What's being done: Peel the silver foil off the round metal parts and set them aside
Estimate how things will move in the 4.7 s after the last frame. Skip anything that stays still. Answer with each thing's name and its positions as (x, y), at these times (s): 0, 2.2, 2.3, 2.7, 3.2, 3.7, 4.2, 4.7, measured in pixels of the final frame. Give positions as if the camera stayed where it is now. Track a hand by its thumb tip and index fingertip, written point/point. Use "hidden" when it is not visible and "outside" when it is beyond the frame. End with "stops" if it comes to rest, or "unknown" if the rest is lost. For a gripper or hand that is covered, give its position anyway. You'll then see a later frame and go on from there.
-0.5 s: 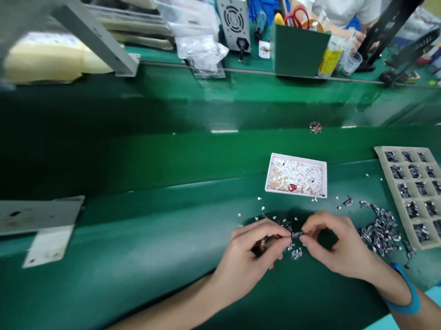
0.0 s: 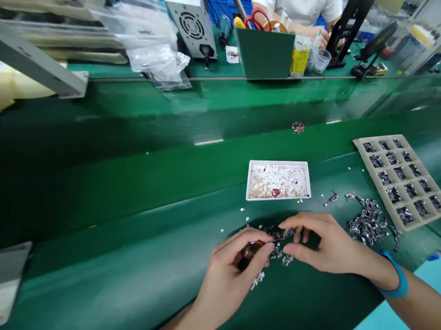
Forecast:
round metal part: (251, 251) hidden (254, 237) (282, 226) (286, 226) (279, 237) (287, 229) (288, 229)
right hand: (285, 247)/(278, 233) (284, 227)/(281, 224) (287, 233)/(283, 230) (300, 220)/(300, 225) (292, 227)/(299, 234) (294, 238)/(296, 231) (296, 221)/(290, 214) (295, 225)/(292, 222)

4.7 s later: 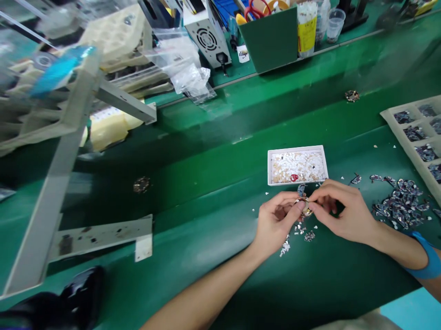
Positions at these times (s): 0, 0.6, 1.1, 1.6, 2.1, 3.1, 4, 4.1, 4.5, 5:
round metal part: (305, 208) (305, 206) (307, 205) (307, 209) (301, 206) (313, 249) hidden hidden hidden (234, 167)
left hand: (308, 205)/(305, 201) (305, 203)/(303, 200) (309, 208)/(306, 201) (309, 209)/(307, 205) (302, 201)/(297, 203) (299, 250)/(314, 248) unknown
right hand: (311, 204)/(309, 202) (309, 202)/(315, 209) (307, 200)/(321, 207) (308, 203)/(312, 207) (306, 210)/(304, 197) (293, 243)/(285, 213) (285, 234)/(291, 227) (287, 233)/(289, 226) (298, 224)/(292, 219) (321, 186)/(308, 182)

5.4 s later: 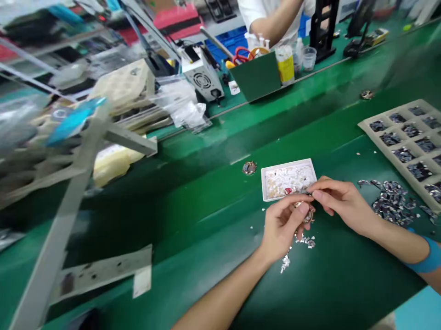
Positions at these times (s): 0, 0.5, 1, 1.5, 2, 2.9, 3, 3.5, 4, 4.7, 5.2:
round metal part: (304, 212) (294, 209) (293, 208) (300, 207) (304, 210) (296, 211) (297, 215) (293, 215) (295, 217) (293, 218) (293, 222)
small dark silver foil piece: hidden hidden hidden hidden hidden (341, 174) (326, 187) (318, 199) (325, 201) (326, 194) (323, 199)
left hand: (309, 204)/(311, 201) (308, 204)/(305, 205) (307, 205)/(305, 199) (309, 212)/(310, 197) (311, 216)/(311, 200) (307, 211)/(309, 202) (312, 212)/(311, 200) (309, 209)/(313, 208) (314, 210)/(312, 210) (294, 201)/(297, 213) (287, 195)/(297, 205)
right hand: (315, 192)/(306, 192) (309, 200)/(301, 199) (314, 198)/(308, 199) (313, 206)/(309, 207) (310, 203)/(313, 204) (342, 181)/(335, 173) (327, 190)/(323, 185) (315, 210)/(311, 200) (316, 204)/(315, 206) (318, 199)/(317, 199) (314, 202)/(315, 203)

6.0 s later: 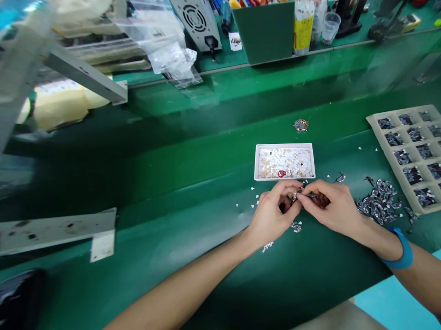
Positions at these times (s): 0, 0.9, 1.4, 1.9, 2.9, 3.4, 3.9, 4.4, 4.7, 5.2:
round metal part: (291, 198) (301, 195) (302, 199) (302, 196) (299, 191) (300, 191) (301, 198) (298, 198) (300, 194) (301, 193)
small dark silver foil piece: (310, 195) (303, 183) (304, 185) (304, 184) (299, 178) (300, 179) (299, 183) hidden hidden hidden
left hand: (298, 201)/(303, 187) (298, 194)/(303, 184) (301, 198)/(304, 191) (301, 196)/(304, 189) (306, 197)/(303, 185) (305, 197)/(302, 184) (302, 196)/(301, 193) (298, 193)/(299, 190) (301, 195)/(301, 186) (302, 197)/(301, 187)
right hand: (302, 195)/(303, 197) (308, 190)/(308, 188) (308, 189)/(308, 191) (309, 185)/(311, 187) (306, 187)/(303, 186) (305, 188)/(302, 189) (306, 191)/(303, 181) (306, 195)/(309, 202) (305, 192)/(309, 199) (303, 190)/(308, 196)

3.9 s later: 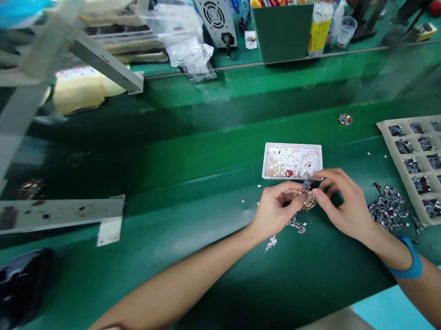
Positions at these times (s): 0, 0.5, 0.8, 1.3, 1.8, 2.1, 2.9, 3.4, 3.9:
round metal part: (308, 199) (304, 198) (306, 195) (307, 193) (310, 196) (311, 195) (307, 195) (304, 195) (302, 192)
left hand: (309, 197)/(309, 194) (305, 194)/(306, 190) (308, 196)/(308, 187) (309, 198)/(309, 188) (311, 203)/(312, 191) (310, 202)/(311, 191) (309, 196)/(307, 188) (308, 193)/(305, 185) (303, 189)/(294, 188)
right hand: (314, 192)/(311, 181) (314, 196)/(317, 203) (313, 193)/(316, 201) (311, 191)/(315, 198) (312, 191)/(328, 204) (311, 192)/(318, 194) (315, 193)/(310, 190) (313, 193)/(307, 189) (316, 191)/(307, 179)

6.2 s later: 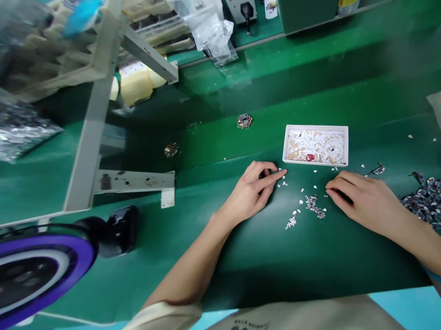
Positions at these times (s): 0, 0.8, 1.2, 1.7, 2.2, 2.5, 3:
left hand: (273, 185)/(290, 176) (282, 197)/(287, 177) (268, 209)/(275, 189) (267, 208)/(270, 183) (270, 219)/(274, 191) (280, 223)/(279, 192) (300, 153)/(313, 146)

